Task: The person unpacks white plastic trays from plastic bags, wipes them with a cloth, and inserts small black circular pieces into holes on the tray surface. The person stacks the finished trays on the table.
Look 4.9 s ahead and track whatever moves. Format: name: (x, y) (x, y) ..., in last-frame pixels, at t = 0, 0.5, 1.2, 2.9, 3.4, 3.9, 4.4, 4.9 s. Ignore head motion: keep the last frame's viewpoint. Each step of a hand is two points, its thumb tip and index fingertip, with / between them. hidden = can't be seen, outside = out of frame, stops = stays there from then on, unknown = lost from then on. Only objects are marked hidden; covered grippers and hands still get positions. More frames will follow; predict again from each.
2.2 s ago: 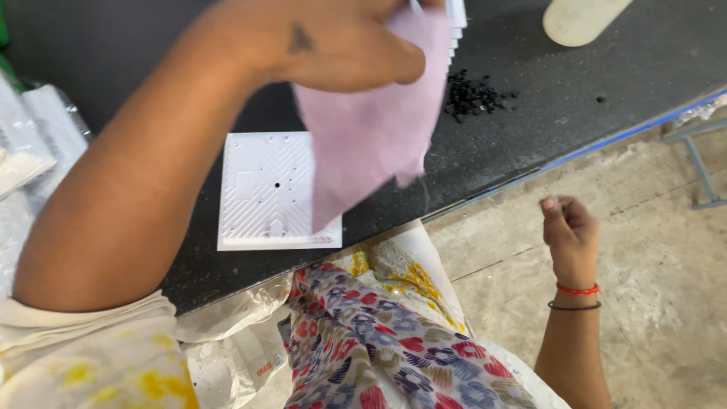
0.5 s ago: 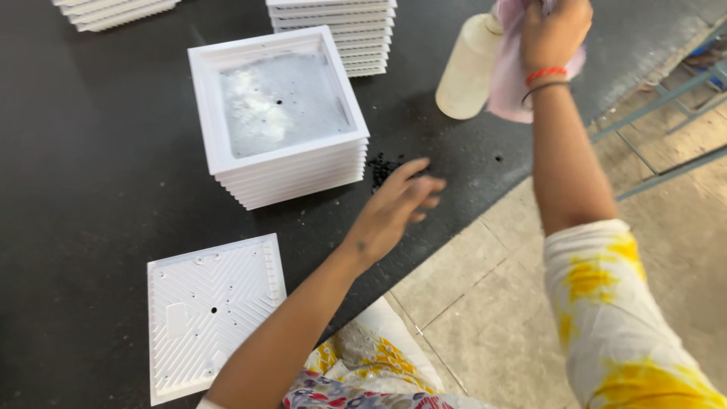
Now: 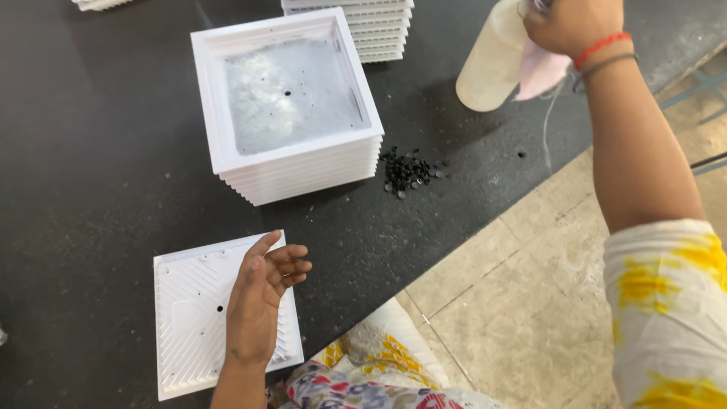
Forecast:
pink cloth: (545, 114) (526, 146) (526, 146) (540, 69) (532, 98) (514, 161) stops
loose white thread: hidden hidden (477, 212) (370, 270) (372, 268) (405, 259) (441, 249) (369, 275)
left hand: (259, 258)/(284, 236) (426, 234)/(405, 193) (511, 232)/(501, 233) (373, 280)/(360, 296) (375, 281)/(361, 296) (385, 274)/(376, 286) (442, 296)/(447, 275) (341, 249)/(387, 236)

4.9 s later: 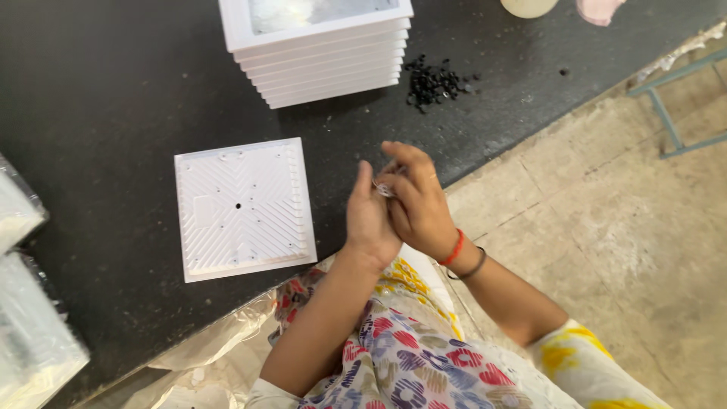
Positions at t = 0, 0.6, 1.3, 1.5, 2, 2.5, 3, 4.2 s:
loose white thread: (384, 190) (346, 228) (356, 203) (362, 195) (379, 172) hidden hidden hidden
white square plastic tray: (242, 208) (242, 208) (242, 208) (242, 208) (242, 208) (242, 208) (242, 208) (274, 227)
left hand: (357, 161)/(407, 153) (339, 175)/(383, 137) (362, 176)/(384, 171) (342, 181)/(395, 159) (283, 185)/(355, 147) (363, 174)/(387, 179) (292, 238)/(304, 222) (283, 278)/(239, 265)
right hand: (387, 202)/(381, 184) (342, 175)/(341, 130) (376, 236)/(350, 194) (326, 215)/(327, 137) (313, 252)/(304, 160) (400, 225)/(393, 208) (528, 183)/(566, 177) (319, 236)/(319, 186)

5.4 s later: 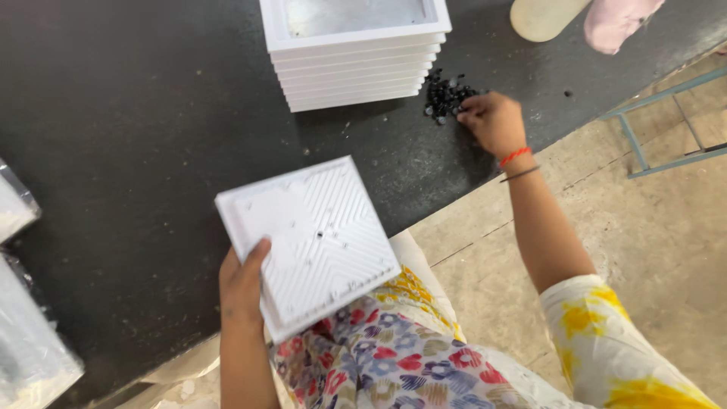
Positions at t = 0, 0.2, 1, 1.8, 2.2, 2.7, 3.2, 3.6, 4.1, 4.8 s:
white square plastic tray: (309, 241) (307, 224) (267, 240) (180, 215) (134, 110) (100, 106) stops
white square plastic tray: (354, 16) (354, 16) (354, 16) (354, 16) (354, 16) outside (287, 23) (315, 232) (301, 220) (127, 240)
small black round plug: (461, 110) (457, 118) (293, 225) (239, 212) (148, 111) (141, 80) hidden hidden hidden hidden
small black round plug: hidden hidden hidden hidden hidden hidden (450, 119) (398, 180) (300, 221) (209, 229)
left hand: (264, 241)/(263, 230) (253, 219)/(264, 205) (255, 221)/(270, 206) (193, 234)/(177, 222) (213, 129)/(197, 108) (376, 56)/(355, 13) outside/(259, 3) (247, 225)/(272, 223) (247, 224)/(267, 220) (172, 290)/(172, 276)
right hand: (463, 117)/(470, 104) (462, 116)/(471, 110) (324, 215)/(317, 210) (392, 169)/(389, 162) (452, 110)/(457, 109) (443, 117)/(450, 115) (452, 117)/(457, 114) (421, 173)/(420, 166) (317, 211)/(314, 207) (371, 191)/(375, 186)

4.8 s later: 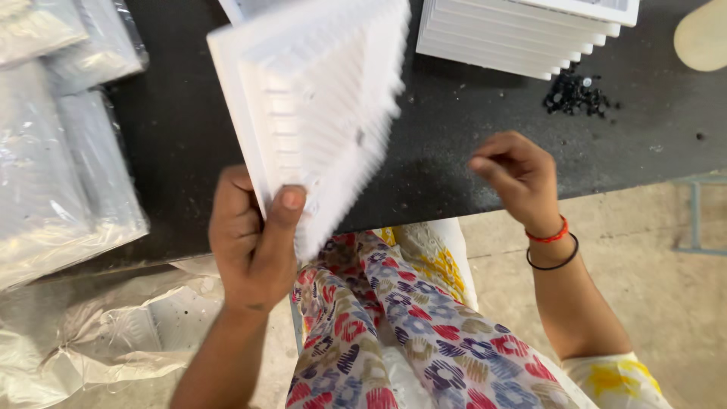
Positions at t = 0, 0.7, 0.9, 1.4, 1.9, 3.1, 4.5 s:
white square plastic tray: (318, 114) outside outside outside outside outside hidden
white square plastic tray: (545, 6) (545, 6) (545, 6) outside hidden (393, 172) (280, 37)
small black round plug: (360, 137) outside outside outside hidden hidden hidden
left hand: (295, 186)/(288, 175) (310, 18)/outside (308, 15)/outside (511, 26)/outside unknown
right hand: (475, 163)/(481, 160) (541, 154)/(544, 166) (546, 152)/(548, 163) (560, 102)/(569, 110) (551, 113)/(565, 106) (407, 171)/(407, 168) (485, 145)/(490, 151)

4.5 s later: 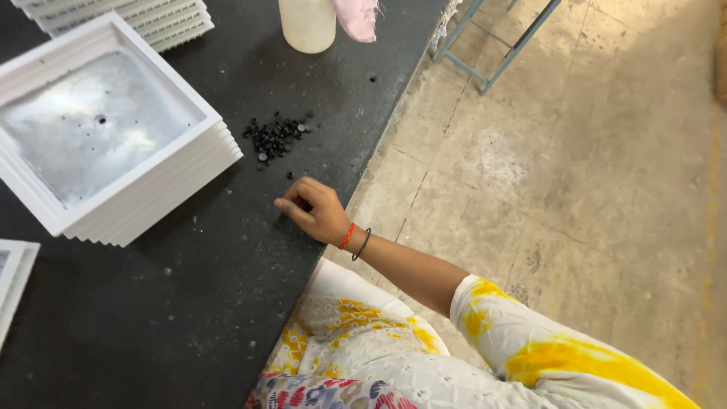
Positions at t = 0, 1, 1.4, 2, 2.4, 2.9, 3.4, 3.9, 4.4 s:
white square plastic tray: (9, 278) outside outside outside outside outside hidden hidden hidden
white square plastic tray: (97, 123) (97, 123) (156, 80) outside (223, 299) (232, 293) outside outside outside
small black round plug: hidden hidden hidden hidden (263, 253) (254, 277) (104, 321) outside outside
left hand: (113, 226)/(88, 214) (82, 208)/(46, 191) (232, 123)/(216, 110) outside (181, 317)/(205, 299) (195, 307)/(218, 299) outside (2, 225)/outside (28, 253)/(14, 229)
right hand: (280, 203)/(291, 202) (348, 143)/(353, 144) (326, 146)/(342, 140) (340, 157)/(345, 148) (279, 242)/(271, 237) (257, 270)/(256, 261) (306, 229)/(311, 225) (343, 176)/(350, 179) (341, 120)/(346, 119)

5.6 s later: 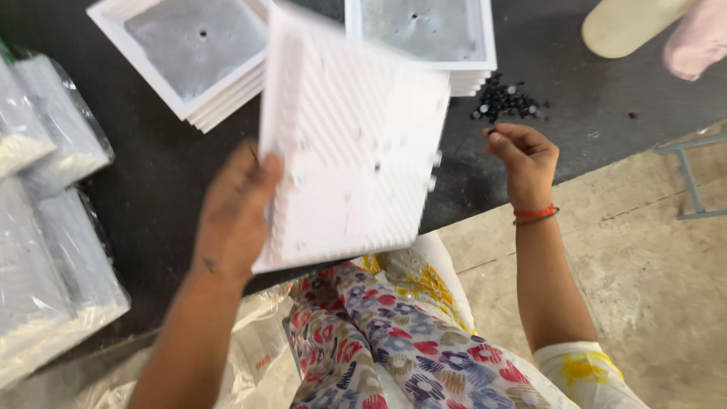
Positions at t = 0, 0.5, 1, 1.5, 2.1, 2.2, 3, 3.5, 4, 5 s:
white square plastic tray: (352, 153) (353, 204) (352, 202) (146, 105) (192, 29) (189, 27) (201, 55) (201, 55) (201, 55) hidden
white square plastic tray: (420, 23) (420, 23) (420, 23) (420, 23) (420, 23) (420, 23) (454, 21) (351, 189) (342, 209) (333, 203)
small black round plug: (490, 132) (353, 203) (354, 204) (286, 128) (195, 24) (191, 24) (212, 39) hidden hidden hidden
small black round plug: hidden hidden hidden hidden hidden hidden hidden (466, 152) (359, 204) (362, 204)
left hand: (272, 160)/(293, 150) (293, 207)/(311, 206) (296, 205)/(314, 204) (176, 136)/(160, 123) (227, 72)/(227, 53) (226, 72)/(224, 53) (437, 53)/(429, 39) (277, 176)/(297, 179) (291, 207)/(309, 207) (293, 208)/(313, 210)
right hand: (495, 138)/(497, 130) (365, 200)/(363, 197) (362, 200)/(366, 189) (443, 167)/(453, 170) (460, 160)/(468, 167) (467, 154)/(475, 162) (488, 125)/(499, 125) (474, 155)/(472, 150) (364, 199)/(358, 195) (365, 197)/(363, 193)

